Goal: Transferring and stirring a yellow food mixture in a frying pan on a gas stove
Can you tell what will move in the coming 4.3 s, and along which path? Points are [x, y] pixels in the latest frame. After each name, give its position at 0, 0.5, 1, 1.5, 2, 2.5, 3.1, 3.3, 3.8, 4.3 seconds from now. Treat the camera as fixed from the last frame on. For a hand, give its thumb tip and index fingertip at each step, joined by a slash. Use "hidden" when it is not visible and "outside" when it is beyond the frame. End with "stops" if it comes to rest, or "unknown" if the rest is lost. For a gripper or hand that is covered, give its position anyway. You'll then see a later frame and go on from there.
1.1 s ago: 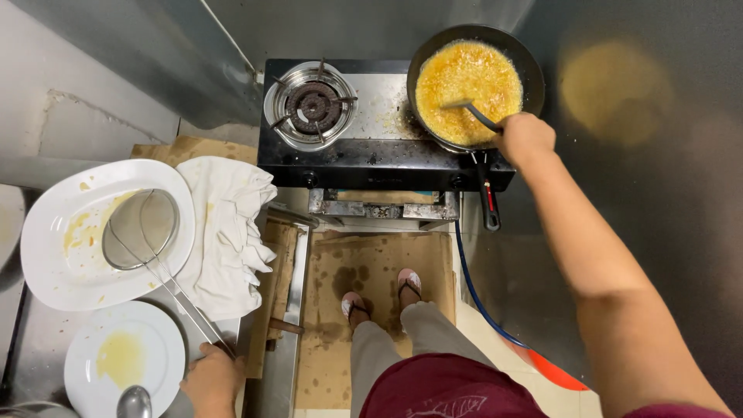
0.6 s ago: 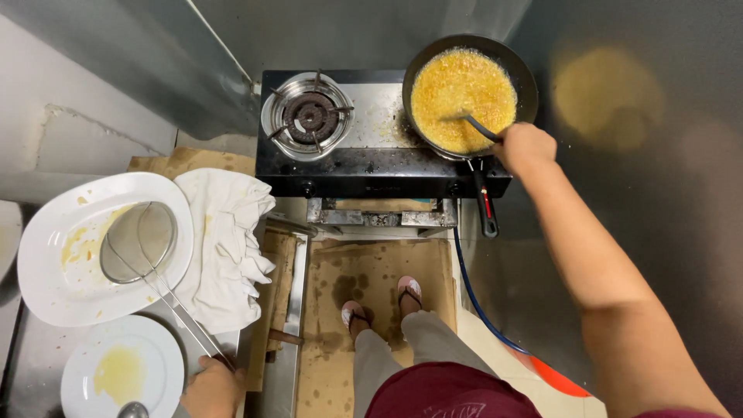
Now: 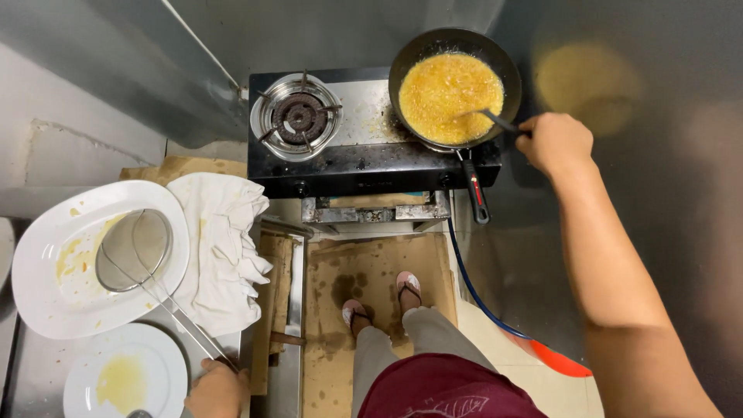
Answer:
black slotted spatula: [493, 117] [465, 113] [460, 75] [458, 117] [487, 142] [460, 102] [477, 93] [488, 113] [496, 139] [468, 101]
right hand: [521, 140]/[520, 129] [481, 138]/[485, 136] [479, 98]/[475, 96] [481, 141]/[476, 138] [515, 162]/[512, 150] [476, 128]/[480, 123] [494, 117]/[495, 115] [501, 136]/[509, 134] [523, 160]/[521, 149] [485, 128]/[487, 122]

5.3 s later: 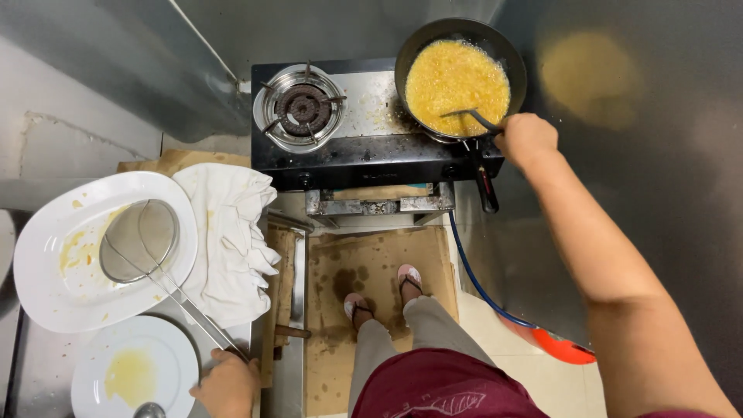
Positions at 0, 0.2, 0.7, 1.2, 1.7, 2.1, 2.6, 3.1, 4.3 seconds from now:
black slotted spatula: [481, 118] [493, 119] [474, 112] [473, 98] [462, 97] [476, 101] [502, 86] [487, 117] hidden
left hand: [254, 361]/[212, 352] [252, 362]/[211, 351] [252, 363]/[209, 352] [251, 363]/[208, 353] [252, 362]/[208, 353] [254, 360]/[209, 351] [253, 359]/[213, 349] [251, 371]/[206, 356] outside
right hand: [501, 140]/[503, 137] [520, 142]/[517, 129] [491, 138]/[492, 134] [484, 129]/[489, 125] [480, 130]/[483, 126] [496, 124]/[491, 117] [508, 137]/[506, 132] [502, 149]/[503, 138] [503, 150]/[493, 148]

